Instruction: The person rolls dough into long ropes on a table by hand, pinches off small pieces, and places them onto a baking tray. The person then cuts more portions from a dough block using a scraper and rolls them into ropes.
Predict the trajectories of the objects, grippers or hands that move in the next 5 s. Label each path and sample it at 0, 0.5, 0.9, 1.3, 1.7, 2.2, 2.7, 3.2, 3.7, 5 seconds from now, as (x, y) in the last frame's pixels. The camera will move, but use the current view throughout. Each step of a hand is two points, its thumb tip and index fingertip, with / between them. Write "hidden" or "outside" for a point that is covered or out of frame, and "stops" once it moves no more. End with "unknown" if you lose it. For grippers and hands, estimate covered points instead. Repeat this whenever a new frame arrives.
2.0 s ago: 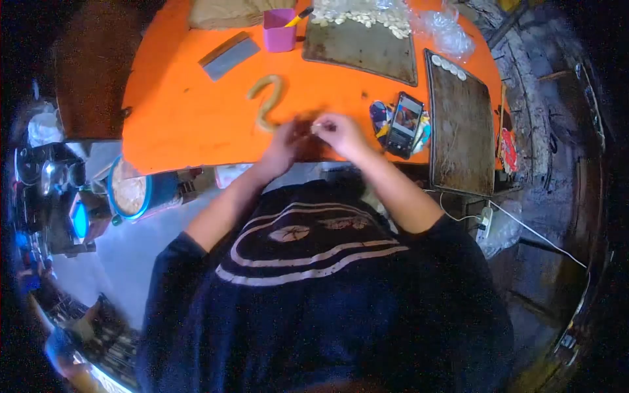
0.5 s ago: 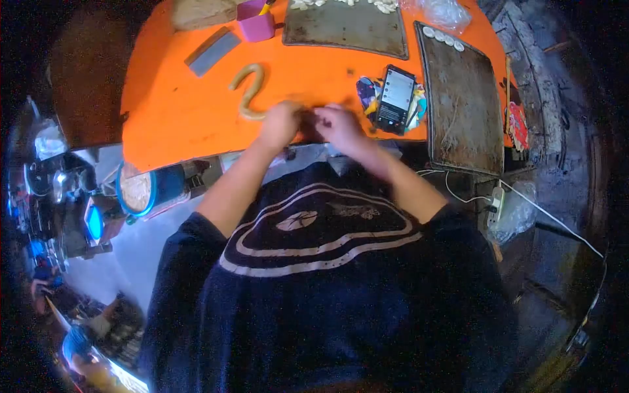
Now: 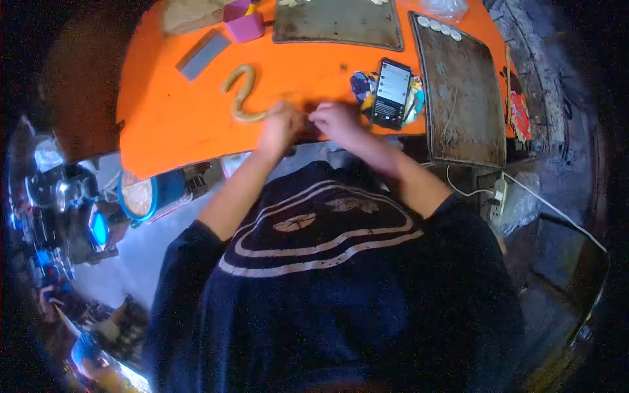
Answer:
small white dough piece: hidden (392, 122) (464, 90) (467, 38) stops
small white dough piece: hidden hidden hidden hidden hidden hidden (394, 61) (306, 107) (256, 116) (298, 104)
left hand: (295, 122)/(295, 118) (343, 120)/(344, 112) (378, 93)/(379, 78) (353, 119)/(355, 112) (332, 118)/(336, 108) (295, 159)/(295, 150) (270, 151)/(273, 139) (264, 148)/(262, 133) (262, 143)/(260, 125) (286, 112)/(289, 111)
right hand: (314, 122)/(311, 116) (397, 131)/(397, 119) (468, 94)/(465, 89) (467, 41)/(465, 37) (480, 40)/(475, 36) (377, 3)/(378, 3) (394, 67)/(389, 60) (314, 104)/(311, 98) (267, 114)/(262, 108) (302, 110)/(293, 99)

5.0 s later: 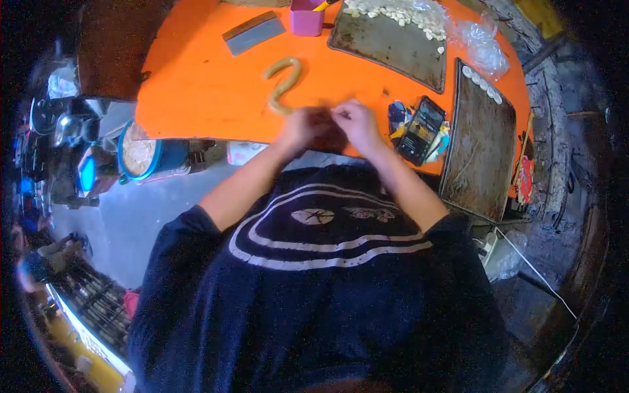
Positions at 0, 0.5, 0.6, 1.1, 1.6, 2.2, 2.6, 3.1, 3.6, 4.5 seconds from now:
small white dough piece: (339, 114) (339, 109) (338, 115) (371, 123) (497, 127) (502, 113) (504, 105) stops
small white dough piece: hidden hidden hidden hidden hidden hidden (442, 51) (328, 100) (330, 106) (332, 120)
left hand: (323, 118)/(325, 117) (324, 117)/(326, 109) (328, 121)/(330, 112) (318, 128)/(320, 112) (320, 111)/(319, 100) (335, 118)/(333, 107) (332, 142)/(330, 129) (313, 129)/(311, 112) (321, 118)/(327, 108) (323, 130)/(328, 127)
right hand: (338, 121)/(333, 108) (342, 119)/(337, 111) (339, 123)/(336, 112) (377, 128)/(376, 112) (499, 133)/(501, 127) (499, 95)/(498, 92) (441, 53)/(438, 49) (330, 105)/(330, 101) (330, 111)/(330, 108) (339, 122)/(335, 113)

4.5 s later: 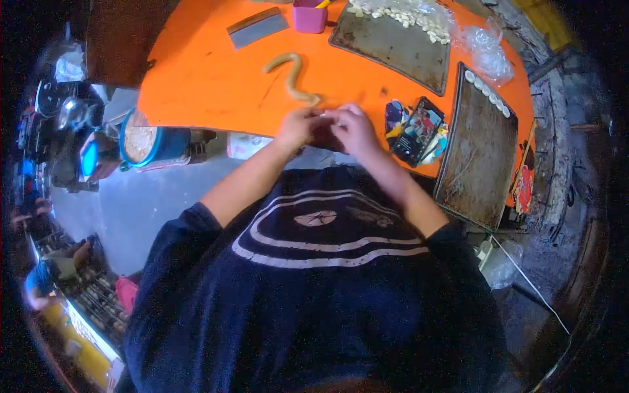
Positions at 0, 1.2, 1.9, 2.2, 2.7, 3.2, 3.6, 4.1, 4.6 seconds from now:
tan dough rope: (292, 80) (292, 80) (292, 80) (292, 80) (294, 73) (296, 66) (278, 93) (274, 94) (288, 92)
small white dough piece: (325, 115) (367, 129) (508, 129) (512, 118) stops
left hand: (319, 126)/(323, 123) (322, 140)/(324, 130) (347, 146)/(357, 137) (342, 148)/(352, 138) (263, 89)/(271, 77) (275, 65)/(282, 58) (258, 107)/(269, 81) (250, 106)/(264, 88) (256, 84)/(266, 72)
right hand: (334, 118)/(330, 109) (367, 141)/(365, 124) (509, 134)/(511, 128) (506, 116)/(506, 111) (378, 124)/(381, 107) (302, 99)/(308, 84) (289, 124)/(290, 98) (289, 118)/(292, 97) (334, 117)/(342, 101)

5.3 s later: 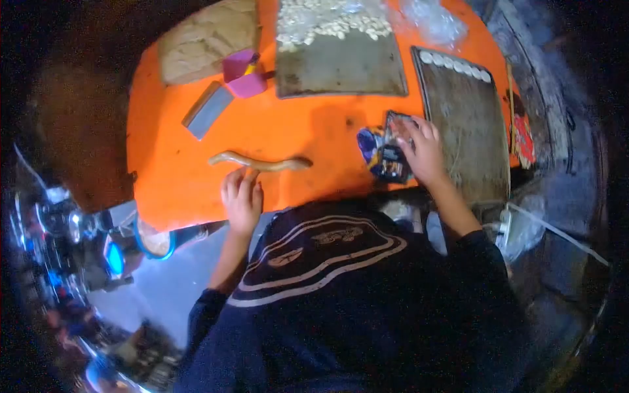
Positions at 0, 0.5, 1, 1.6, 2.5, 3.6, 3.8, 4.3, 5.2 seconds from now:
small white dough piece: hidden hidden (347, 72) (395, 157) (301, 157) (314, 163) (321, 164) (317, 164) (439, 107)
left hand: (258, 186)/(256, 174) (255, 182)/(246, 168) (257, 184)/(251, 169) (268, 204)/(271, 194) (282, 164)/(295, 169) (304, 178)/(303, 169) (301, 176)/(300, 171) (306, 163)/(309, 163) (321, 189)/(328, 175)
right hand: (404, 140)/(406, 122) (324, 50)/(321, 43) (353, 72)/(350, 68) (395, 163)/(395, 155) (304, 166)/(303, 161) (317, 169)/(312, 160) (319, 171)/(316, 161) (319, 175)/(316, 165) (444, 114)/(444, 104)

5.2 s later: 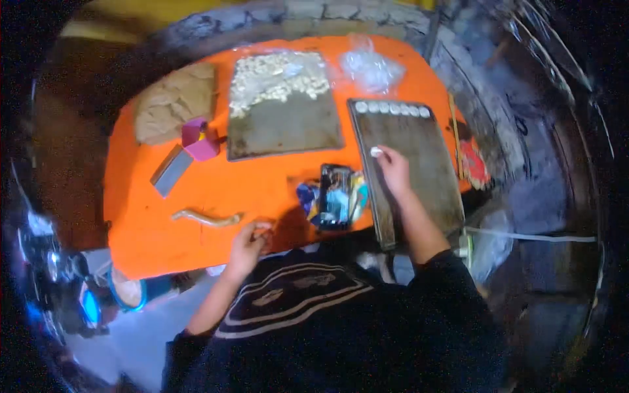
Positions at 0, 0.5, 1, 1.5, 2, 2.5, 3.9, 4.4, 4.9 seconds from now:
small white dough piece: (375, 151) (363, 120) stops
small white dough piece: hidden hidden hidden (250, 160) (227, 219) (246, 220) (255, 216) (274, 222) (380, 121)
left hand: (263, 240)/(268, 227) (232, 242)/(236, 226) (219, 262)/(220, 251) (227, 265)/(225, 253) (226, 240)/(223, 223) (239, 231)/(242, 222) (240, 223)/(241, 216) (245, 236)/(250, 225) (250, 250)/(253, 242)
right hand: (379, 158)/(379, 148) (359, 118)/(356, 108) (254, 125)/(252, 119) (249, 164)/(248, 160) (231, 222)/(228, 215) (247, 223)/(241, 220) (259, 223)/(254, 218) (281, 225)/(279, 210) (383, 126)/(381, 120)

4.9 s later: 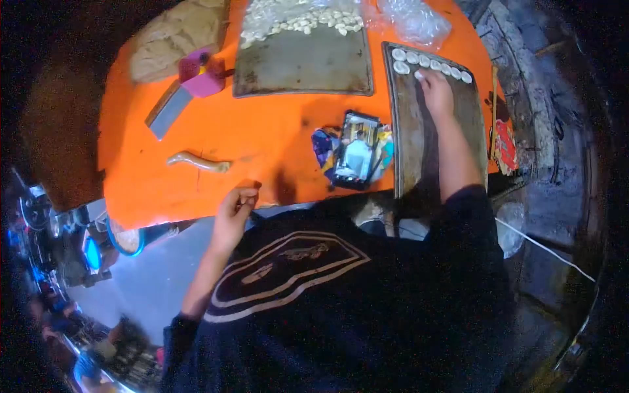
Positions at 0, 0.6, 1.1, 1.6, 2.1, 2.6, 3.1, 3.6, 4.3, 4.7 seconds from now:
small white dough piece: hidden hidden hidden (216, 162) (224, 170) (241, 170) (261, 169) (257, 168) (431, 91) (427, 74)
left hand: (251, 203)/(255, 193) (213, 199)/(216, 188) (211, 228)/(212, 218) (200, 197)/(201, 186) (222, 178)/(227, 169) (243, 174)/(244, 167) (252, 167)/(257, 162) (238, 171)/(245, 166) (234, 195)/(237, 186) (226, 200)/(231, 190)
right hand: (421, 81)/(420, 74) (333, 107)/(326, 99) (249, 41)/(249, 40) (222, 168)/(220, 164) (231, 174)/(227, 169) (248, 172)/(244, 165) (260, 172)/(255, 164) (261, 173)/(256, 166) (435, 96)/(434, 89) (435, 79)/(434, 72)

